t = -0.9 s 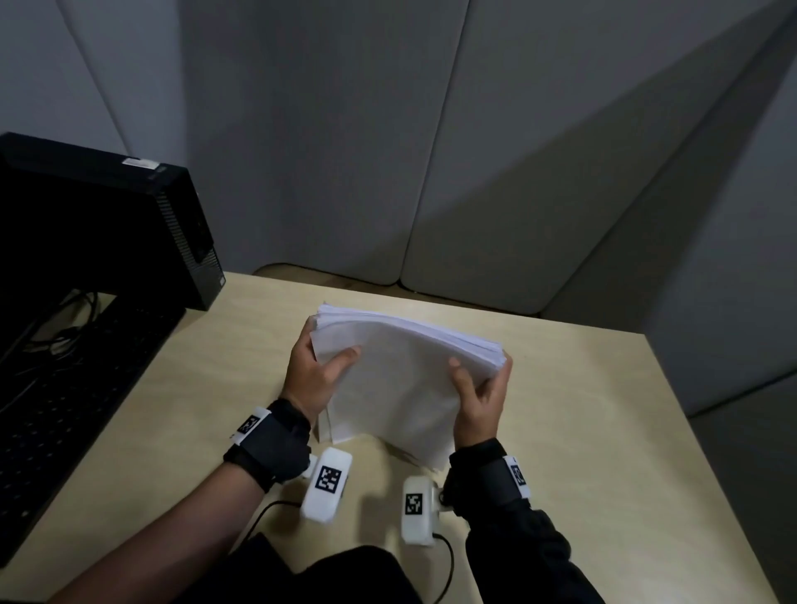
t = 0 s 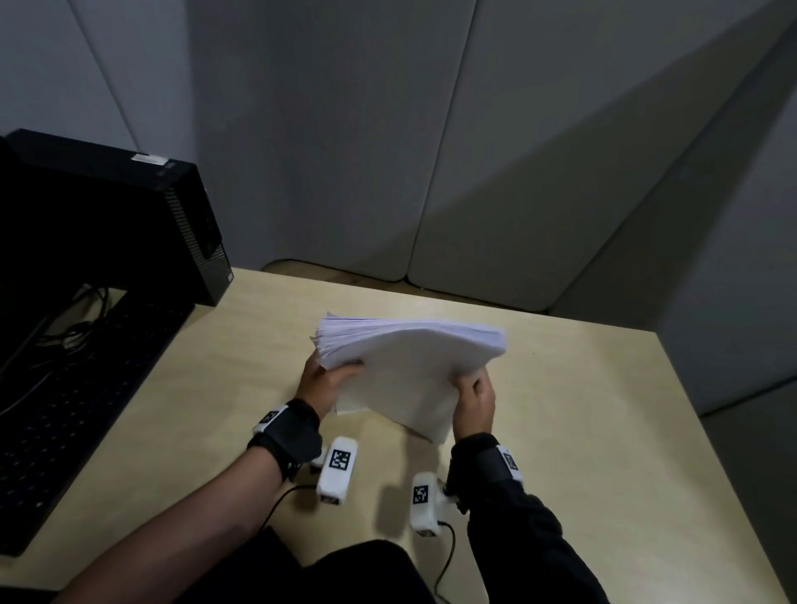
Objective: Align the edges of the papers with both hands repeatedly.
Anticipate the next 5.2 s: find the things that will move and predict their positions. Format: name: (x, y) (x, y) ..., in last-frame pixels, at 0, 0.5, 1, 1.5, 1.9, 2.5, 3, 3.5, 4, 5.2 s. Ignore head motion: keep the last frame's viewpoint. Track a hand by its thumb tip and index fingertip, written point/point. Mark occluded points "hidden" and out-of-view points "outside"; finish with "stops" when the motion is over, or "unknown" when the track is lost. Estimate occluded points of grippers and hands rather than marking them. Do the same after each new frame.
left hand: (367, 370)/(362, 340) (370, 369)/(360, 343) (373, 359)/(363, 338) (379, 351)/(373, 326) (380, 340)/(366, 313) (383, 331)/(368, 314) (379, 339)/(371, 312) (369, 310)/(361, 316) (357, 296)/(354, 323) (376, 342)/(370, 327)
right hand: (455, 377)/(456, 360) (453, 378)/(456, 367) (452, 374)/(443, 377) (459, 375)/(461, 366) (494, 344)/(489, 340) (472, 366)/(488, 355) (498, 331)/(499, 334) (503, 330)/(499, 330) (506, 335)/(496, 344) (479, 330)/(504, 331)

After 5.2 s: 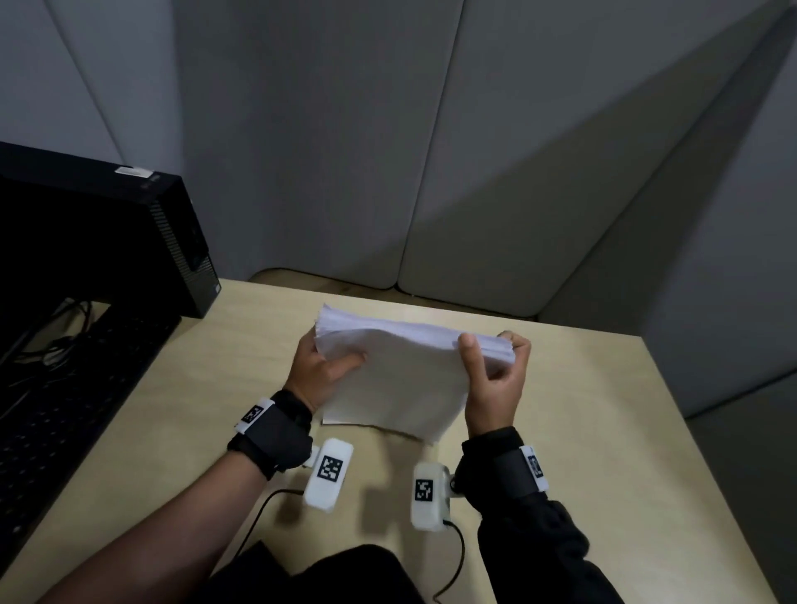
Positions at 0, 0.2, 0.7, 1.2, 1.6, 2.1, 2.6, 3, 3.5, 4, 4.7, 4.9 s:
stack of white papers: (405, 374) (405, 379) (397, 381) (399, 385) (403, 395) (399, 393) (401, 380) (399, 387) (393, 411) (380, 448) (387, 390) (388, 378)
left hand: (366, 355)/(359, 338) (368, 359)/(360, 342) (360, 347)/(363, 334) (358, 400)/(359, 378) (357, 403)/(358, 382) (358, 405)/(354, 384) (369, 395)/(355, 376) (369, 402)/(358, 390) (361, 402)/(363, 392) (342, 446)/(324, 438) (344, 404)/(333, 383) (339, 396)/(339, 375)
right hand: (467, 341)/(492, 342) (468, 347)/(486, 346) (434, 413)/(438, 393) (429, 424)/(431, 415) (429, 422)/(441, 403) (428, 425)/(436, 409) (414, 417)/(427, 401) (413, 414)/(426, 416) (420, 434)/(426, 419) (405, 484)/(410, 479) (426, 414)/(433, 406) (433, 407)/(434, 396)

